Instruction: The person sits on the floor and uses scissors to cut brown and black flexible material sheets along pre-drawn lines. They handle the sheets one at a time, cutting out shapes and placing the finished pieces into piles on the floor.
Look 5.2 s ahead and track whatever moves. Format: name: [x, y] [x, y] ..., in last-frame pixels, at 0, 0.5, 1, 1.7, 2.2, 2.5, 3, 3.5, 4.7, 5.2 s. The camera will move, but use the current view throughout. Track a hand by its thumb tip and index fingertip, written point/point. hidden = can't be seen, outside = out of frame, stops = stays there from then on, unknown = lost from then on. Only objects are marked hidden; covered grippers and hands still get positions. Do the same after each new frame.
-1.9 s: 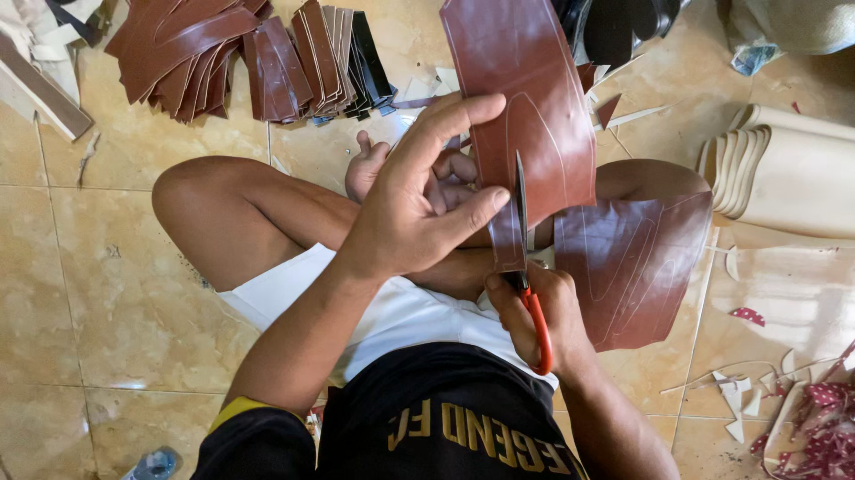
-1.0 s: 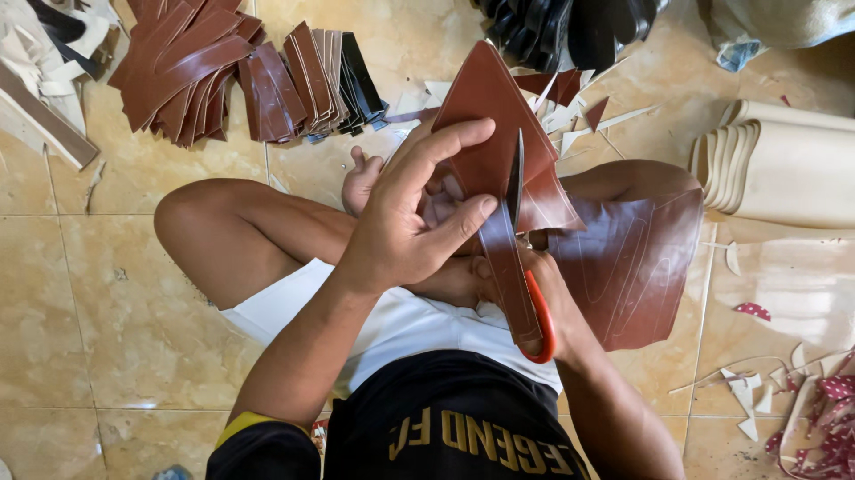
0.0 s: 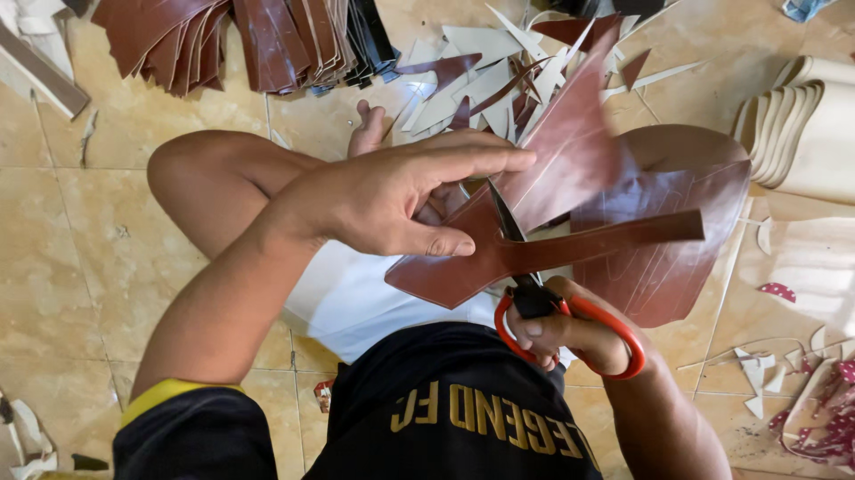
red-handled scissors: [530, 291] [550, 295] [533, 284] [533, 232] [539, 247] [549, 257] [613, 232] [598, 235] [533, 274] [533, 278]
brown sheet piece with V-shaped pattern: [488, 247] [532, 182] [500, 191] [506, 232] [494, 277] [443, 282] [465, 288] [479, 138] [486, 137] [381, 79]
left hand: [465, 256]/[521, 161] [497, 257]/[487, 151] [488, 203]/[473, 101] [504, 199]/[491, 102] [515, 238]/[502, 139] [485, 273]/[516, 220] [491, 234]/[494, 137] [474, 172]/[471, 146] [477, 177]/[477, 174] [377, 121]/[381, 106]
right hand: [538, 338]/[531, 336] [515, 326]/[507, 302] [491, 291]/[499, 314] [515, 257]/[511, 253] [516, 254]/[513, 258] [524, 281]/[532, 272] [605, 252]/[548, 251] [538, 231]/[529, 216] [513, 290]/[532, 303] [519, 290]/[533, 292]

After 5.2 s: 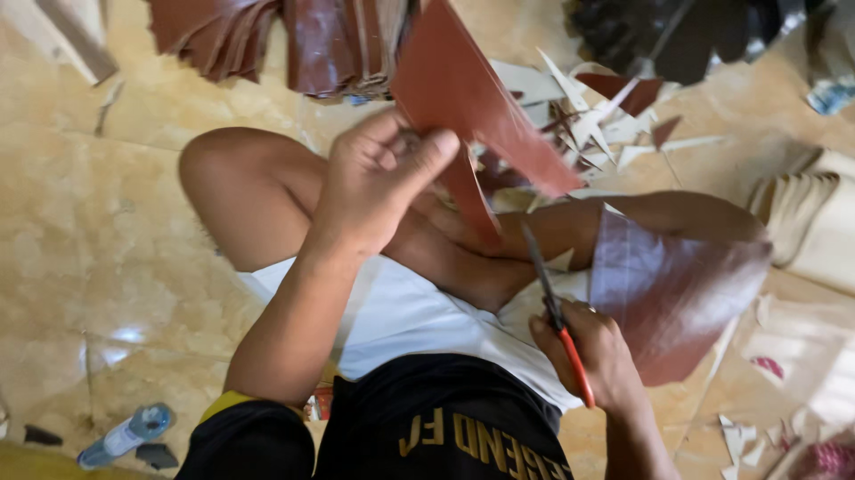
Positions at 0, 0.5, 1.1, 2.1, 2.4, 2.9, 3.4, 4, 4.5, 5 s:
red-handled scissors: [554, 311] [681, 343] [809, 420] [603, 446] [586, 448] [596, 428] [610, 411] [647, 400] [661, 400] [628, 400]
brown sheet piece with V-shaped pattern: [461, 107] [258, 12] stops
large brown sheet with traced outlines: [675, 293] [675, 293] [736, 316] [686, 318] [669, 318] [658, 320] [660, 336] [662, 355] [614, 329] [578, 315]
left hand: [447, 143]/[451, 130] [322, 68]/[308, 52] [629, 368]/[649, 311] [640, 387]/[648, 369] [629, 386]/[640, 355] [628, 379]/[638, 353] [631, 368]/[639, 344] [645, 362]/[649, 334] [616, 332]/[626, 291] [567, 321]/[602, 273]
right hand: [539, 320]/[552, 325] [651, 323]/[656, 331] [764, 391]/[762, 386] [588, 453]/[580, 450] [572, 449]/[565, 464] [577, 432]/[563, 439] [599, 415]/[582, 407] [633, 401]/[618, 391] [643, 389]/[617, 412] [609, 406]/[621, 427]

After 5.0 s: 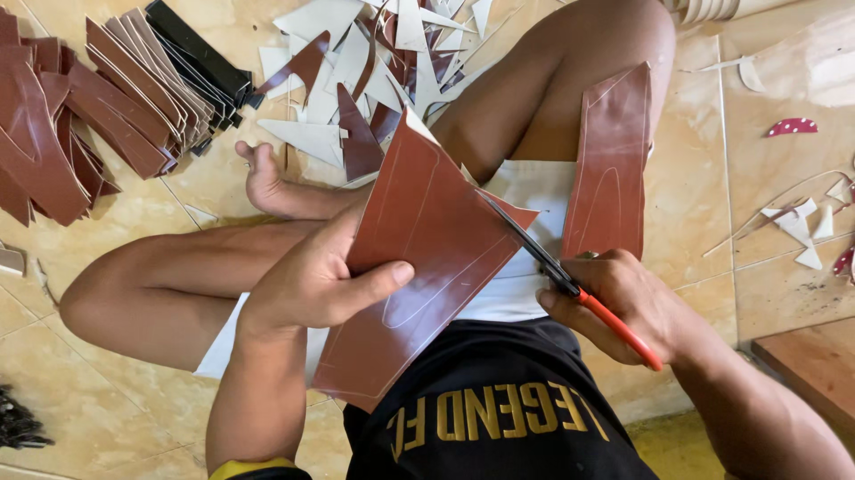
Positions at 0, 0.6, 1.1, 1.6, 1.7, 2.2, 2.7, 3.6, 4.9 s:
red-handled scissors: [564, 280] [493, 262] [458, 257] [463, 262] [461, 263] [459, 243] [445, 238] [462, 301] [465, 224]
large brown sheet with traced outlines: [417, 260] [346, 91] [340, 83] [310, 103] [305, 106] [336, 116] [328, 148] [383, 269] [366, 217]
left hand: [406, 275]/[417, 202] [378, 188]/[241, 111] [369, 208]/[315, 106] [354, 201]/[281, 97] [338, 193]/[262, 90] [381, 227]/[320, 113] [353, 221]/[294, 131] [371, 296]/[378, 197] [380, 249]/[296, 180]
right hand: [544, 299]/[573, 307] [465, 283]/[461, 289] [434, 277]/[446, 262] [441, 278]/[463, 295] [440, 279]/[470, 294] [433, 266]/[449, 263] [442, 282]/[430, 245] [476, 349]/[489, 358] [452, 249]/[441, 237]

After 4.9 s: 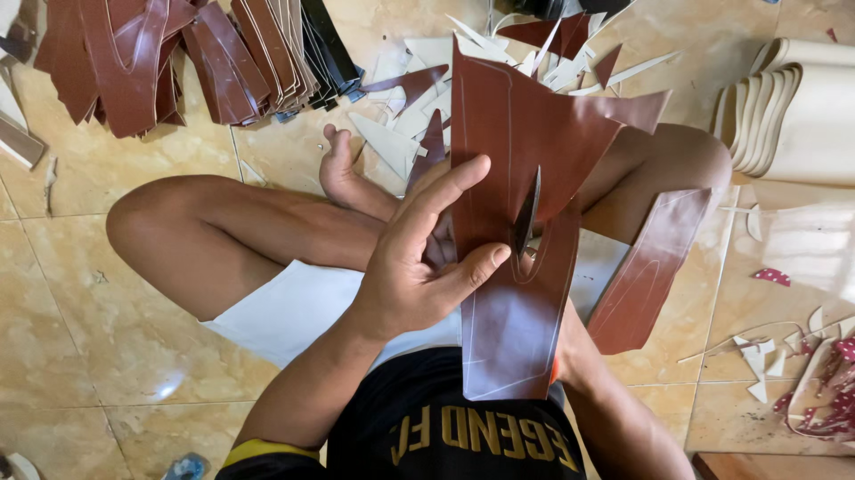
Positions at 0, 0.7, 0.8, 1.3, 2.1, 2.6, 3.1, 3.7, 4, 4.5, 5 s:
red-handled scissors: [524, 267] [516, 272] [516, 276] [513, 279] [552, 291] [588, 279] [504, 294] [506, 297] [512, 271] [514, 276] [522, 263]
large brown sheet with traced outlines: [514, 227] [510, 255] [515, 268] [507, 286] [472, 293] [358, 53] [425, 163] [413, 142] [429, 120] [430, 123] [454, 142]
left hand: [504, 258]/[476, 174] [500, 236]/[474, 141] [506, 240]/[481, 151] [497, 225]/[479, 140] [477, 305]/[515, 254] [340, 114]/[324, 82] [459, 235]/[463, 159] [457, 215]/[458, 136] [476, 235]/[454, 121] [469, 217]/[470, 180] [486, 240]/[487, 197]
right hand: [506, 284]/[493, 271] [487, 304]/[483, 296] [487, 300]/[484, 292] [506, 292]/[499, 294] [536, 311]/[548, 300] [559, 278]/[557, 298] [480, 310]/[485, 290] [485, 308]/[499, 329] [477, 289]/[487, 263] [490, 302]/[501, 309] [498, 298]/[497, 301]

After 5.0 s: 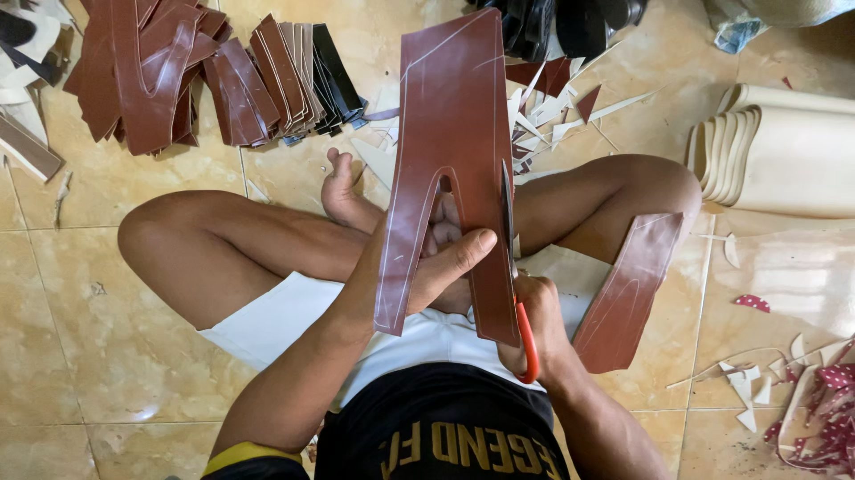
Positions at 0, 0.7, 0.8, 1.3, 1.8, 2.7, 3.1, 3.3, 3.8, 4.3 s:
red-handled scissors: [514, 277] [475, 289] [481, 292] [521, 277] [520, 284] [531, 310] [530, 315] [536, 299] [497, 296] [486, 288]
large brown sheet with traced outlines: [452, 160] [401, 168] [415, 172] [471, 196] [463, 209] [405, 288] [411, 299] [417, 285] [353, 167] [412, 166]
left hand: [479, 247]/[481, 210] [422, 183]/[428, 132] [439, 205]/[442, 145] [491, 234]/[488, 165] [479, 237]/[477, 168] [417, 298]/[445, 274] [420, 307]/[449, 282] [427, 276]/[448, 241] [348, 177]/[321, 125] [399, 175]/[388, 151]
right hand: [491, 311]/[490, 314] [479, 326]/[484, 319] [483, 326]/[492, 319] [492, 311]/[486, 293] [474, 305]/[469, 292] [513, 337]/[519, 296] [512, 332]/[540, 328] [520, 306]/[539, 327] [479, 311]/[489, 307] [467, 304]/[481, 308]

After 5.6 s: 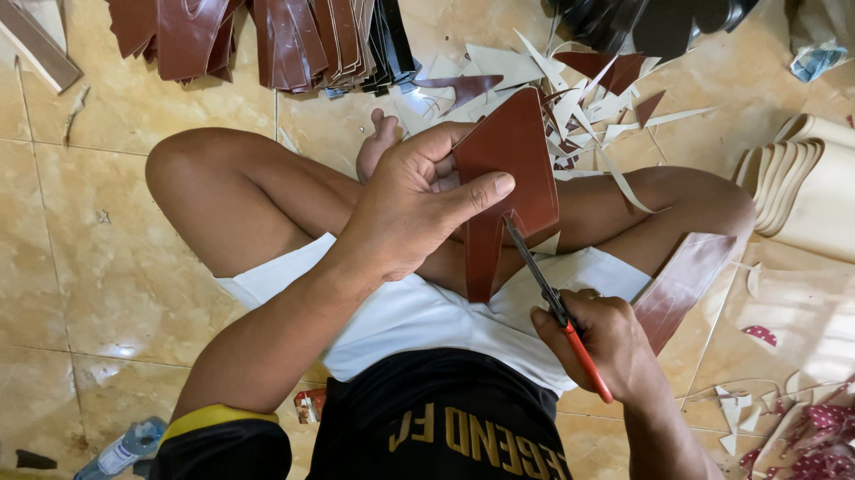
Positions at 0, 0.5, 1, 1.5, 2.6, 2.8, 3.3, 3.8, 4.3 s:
red-handled scissors: [557, 309] [551, 307] [591, 309] [776, 323] [591, 318] [588, 308] [585, 306] [577, 307] [563, 315]
large brown sheet with traced outlines: [508, 173] [494, 183] outside hidden outside stops
tapered brown sheet piece with traced outline: [683, 287] [683, 287] [683, 287] [683, 287] [536, 142] [570, 182] [558, 175] [526, 155] [525, 135]
left hand: [502, 181]/[506, 141] [488, 184]/[493, 144] outside [585, 272]/[582, 238] [601, 220]/[601, 178] [609, 238]/[611, 205] [609, 249]/[612, 209] [559, 258]/[565, 219] [570, 235]/[573, 208]
right hand: [539, 318]/[564, 330] [538, 311]/[560, 330] [566, 316]/[572, 314] [741, 311]/[739, 316] [572, 325]/[565, 307] [561, 312]/[564, 285] [563, 301]/[556, 332] [550, 309]/[544, 309] [538, 320]/[540, 303]

